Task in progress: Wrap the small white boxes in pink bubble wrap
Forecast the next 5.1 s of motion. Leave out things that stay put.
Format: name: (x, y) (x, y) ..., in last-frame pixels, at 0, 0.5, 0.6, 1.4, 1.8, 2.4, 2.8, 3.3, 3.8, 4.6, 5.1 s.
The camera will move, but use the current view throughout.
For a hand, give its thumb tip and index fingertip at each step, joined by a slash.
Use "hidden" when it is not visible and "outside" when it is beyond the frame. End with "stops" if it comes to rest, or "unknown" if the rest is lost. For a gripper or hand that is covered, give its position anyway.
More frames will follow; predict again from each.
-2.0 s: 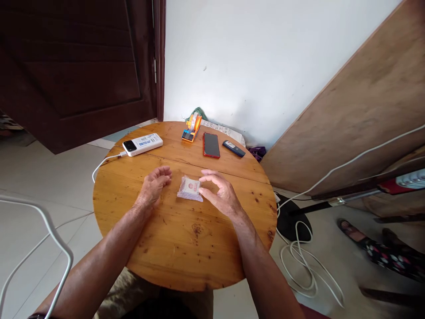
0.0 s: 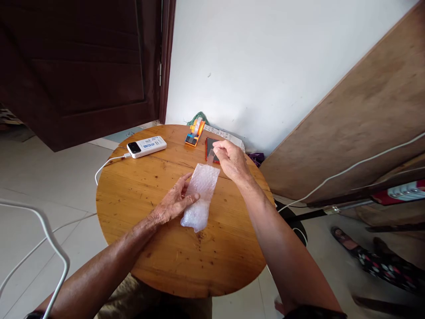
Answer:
pink bubble wrap sheet: (200, 197) (198, 196) (197, 196) (202, 193) (202, 193) (198, 187) (199, 186) (192, 202) (194, 205) (195, 201) (193, 200)
small white box with red logo: hidden hidden hidden (198, 207) (195, 206) (197, 196) (197, 196) (197, 196) (204, 194) (244, 194) (244, 194)
left hand: (199, 194)/(193, 174) (194, 197)/(197, 185) (193, 196)/(197, 183) (197, 194)/(190, 178) (187, 193)/(184, 196) (169, 178)/(168, 172) (183, 181)/(181, 175) (182, 192)/(182, 192) (193, 215)/(195, 182) (195, 219)/(198, 187) (194, 219)/(190, 188)
right hand: (215, 149)/(211, 148) (217, 165)/(214, 167) (204, 180)/(208, 181) (221, 188)/(220, 192) (222, 187)/(219, 191) (226, 183)/(224, 180) (211, 191)/(208, 183) (211, 241)/(202, 241) (206, 201)/(205, 186) (206, 195)/(200, 182) (209, 186)/(210, 177)

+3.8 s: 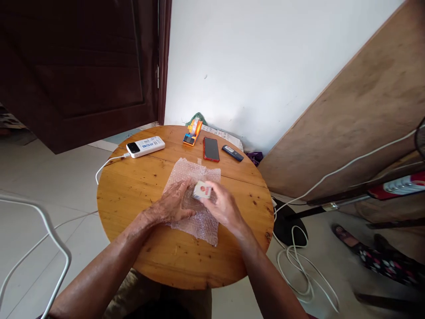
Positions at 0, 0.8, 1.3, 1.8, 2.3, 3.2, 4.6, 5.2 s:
pink bubble wrap sheet: (193, 202) (193, 198) (192, 198) (192, 194) (192, 193) (191, 191) (190, 194) (191, 196)
small white box with red logo: (202, 191) (241, 190) (241, 190) (241, 190) (241, 190) hidden (200, 186) (193, 189)
left hand: (192, 211)/(193, 179) (193, 215)/(196, 185) (193, 215)/(189, 185) (191, 210)/(185, 183) (188, 208)/(188, 183) (198, 226)/(200, 214) (177, 196)/(184, 186) (175, 194)/(183, 185)
right hand: (204, 197)/(203, 183) (204, 191)/(198, 179) (208, 183)/(208, 175) (199, 192)/(198, 183) (201, 192)/(204, 183) (225, 180)/(227, 173) (204, 194)/(200, 177) (197, 197)/(195, 183)

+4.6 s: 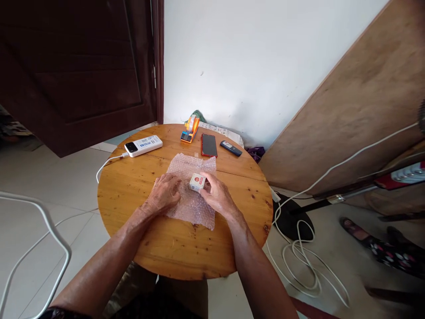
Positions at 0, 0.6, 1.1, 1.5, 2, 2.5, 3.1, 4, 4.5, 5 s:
pink bubble wrap sheet: (189, 191) (190, 193) (191, 192) (191, 191) (192, 180) (191, 175) (191, 175) (190, 177) (194, 179) (189, 173)
left hand: (175, 193)/(182, 183) (174, 191)/(181, 182) (174, 190)/(181, 183) (174, 190)/(181, 183) (180, 181)/(184, 177) (182, 186)/(181, 169) (180, 181)/(177, 185) (187, 183)/(184, 174) (186, 182)/(186, 177) (186, 181)/(186, 177)
right hand: (202, 190)/(197, 174) (195, 193)/(192, 180) (196, 195)/(192, 180) (199, 204)/(195, 193) (200, 205)/(196, 212) (202, 181)/(197, 181) (203, 184)/(205, 188) (200, 187)/(201, 188) (203, 188)/(205, 191) (190, 191)/(188, 190)

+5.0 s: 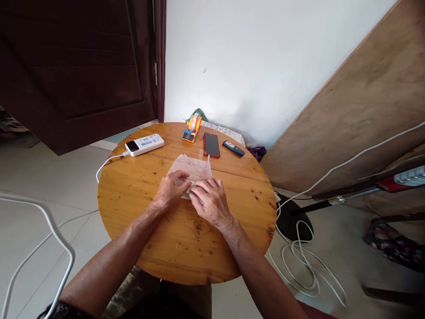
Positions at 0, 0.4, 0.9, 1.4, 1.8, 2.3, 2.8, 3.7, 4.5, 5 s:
pink bubble wrap sheet: (191, 174) (194, 175) (193, 174) (202, 172) (202, 172) (203, 180) (201, 179) (197, 175) stops
left hand: (188, 182)/(189, 177) (171, 182)/(174, 173) (165, 184)/(161, 182) (186, 185)/(184, 188) (192, 192)/(196, 190) (193, 193)/(198, 191) (189, 198)/(198, 190) (193, 193)/(200, 193) (196, 187)/(192, 189) (191, 190)/(193, 189)
right hand: (193, 192)/(191, 192) (191, 193)/(184, 187) (189, 192)/(184, 188) (189, 195)/(186, 183) (201, 196)/(193, 180) (216, 185)/(217, 179) (208, 191)/(213, 177) (199, 182)/(202, 174) (201, 192)/(199, 173) (211, 178)/(201, 167)

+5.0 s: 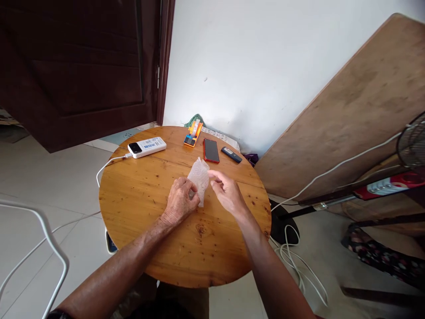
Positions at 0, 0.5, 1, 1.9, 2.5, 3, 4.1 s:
pink bubble wrap sheet: (199, 180) (198, 179) (198, 181) (200, 175) (200, 174) (198, 186) (193, 196)
left hand: (192, 194)/(195, 192) (193, 196)/(197, 194) (193, 197)/(205, 189) (193, 196)/(204, 191) (193, 195)/(202, 190) (191, 194)/(190, 184) (192, 204)/(196, 188)
right hand: (212, 182)/(204, 171) (211, 175)/(203, 177) (198, 176)/(195, 176) (200, 172)/(201, 170) (200, 170)/(200, 170) (203, 186)/(199, 185) (200, 205)/(189, 197)

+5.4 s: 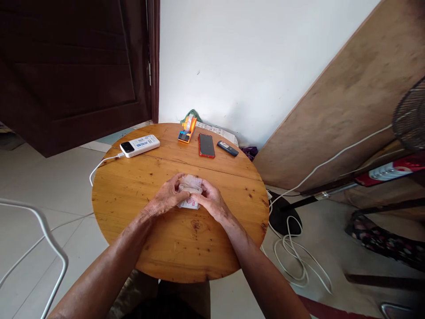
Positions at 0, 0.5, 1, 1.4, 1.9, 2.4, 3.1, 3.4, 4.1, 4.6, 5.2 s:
left hand: (189, 193)/(188, 176) (190, 194)/(184, 172) (192, 195)/(187, 173) (194, 196)/(189, 174) (189, 187)/(183, 169) (187, 183)/(184, 172) (189, 188)/(190, 182) (189, 189)/(189, 181) (185, 196)/(191, 185) stops
right hand: (191, 195)/(191, 180) (195, 195)/(194, 186) (194, 193)/(193, 189) (200, 186)/(198, 174) (194, 180)/(188, 182) (196, 183)/(188, 185) (192, 180)/(189, 184) (193, 184)/(189, 187) (201, 182)/(197, 180) (198, 177)/(195, 179) (198, 182)/(194, 185)

